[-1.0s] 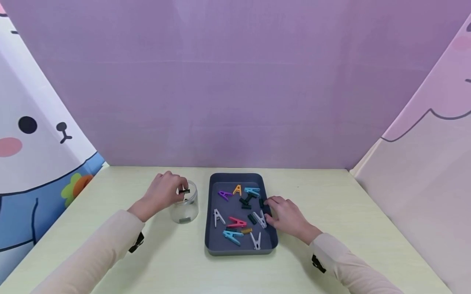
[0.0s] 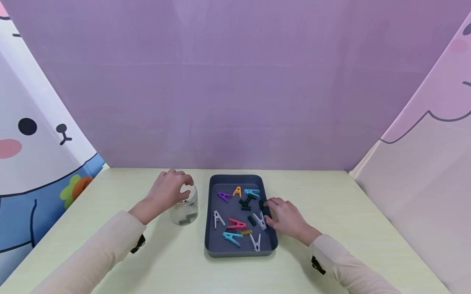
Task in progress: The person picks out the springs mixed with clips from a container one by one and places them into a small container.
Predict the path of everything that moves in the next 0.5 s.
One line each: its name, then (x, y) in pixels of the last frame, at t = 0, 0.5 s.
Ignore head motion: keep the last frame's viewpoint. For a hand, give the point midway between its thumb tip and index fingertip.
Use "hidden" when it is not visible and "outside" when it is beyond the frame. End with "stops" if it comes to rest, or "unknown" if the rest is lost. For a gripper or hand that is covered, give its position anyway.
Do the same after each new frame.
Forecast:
left hand: (188, 190) (206, 196)

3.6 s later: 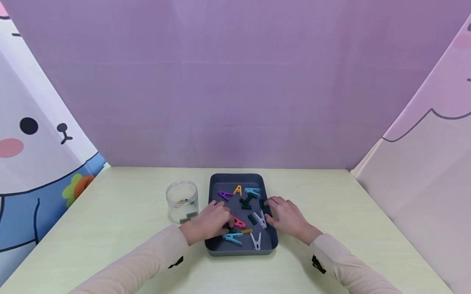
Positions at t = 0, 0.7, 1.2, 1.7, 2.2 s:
dark brown spring: (229, 228) (227, 223) (220, 206) (203, 190) (188, 188)
left hand: (230, 231) (225, 225) (217, 209) (199, 192) (184, 190)

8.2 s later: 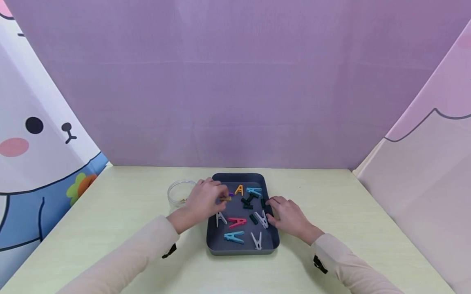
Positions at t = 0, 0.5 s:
yellow spring: (225, 198) (200, 183)
left hand: (225, 201) (199, 184)

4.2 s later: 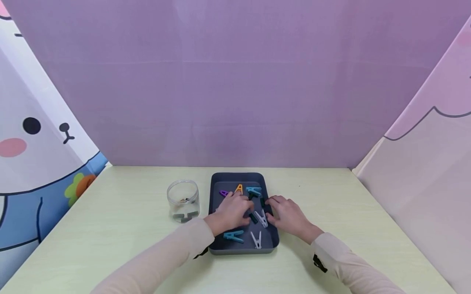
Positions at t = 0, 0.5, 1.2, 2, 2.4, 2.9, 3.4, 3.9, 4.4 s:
dark green spring: (253, 218) (253, 219) (254, 222) (253, 222) (248, 216) (234, 203) (212, 187) (191, 181) (184, 187)
left hand: (251, 217) (252, 219) (252, 224) (251, 223) (247, 218) (232, 206) (210, 189) (188, 184) (181, 190)

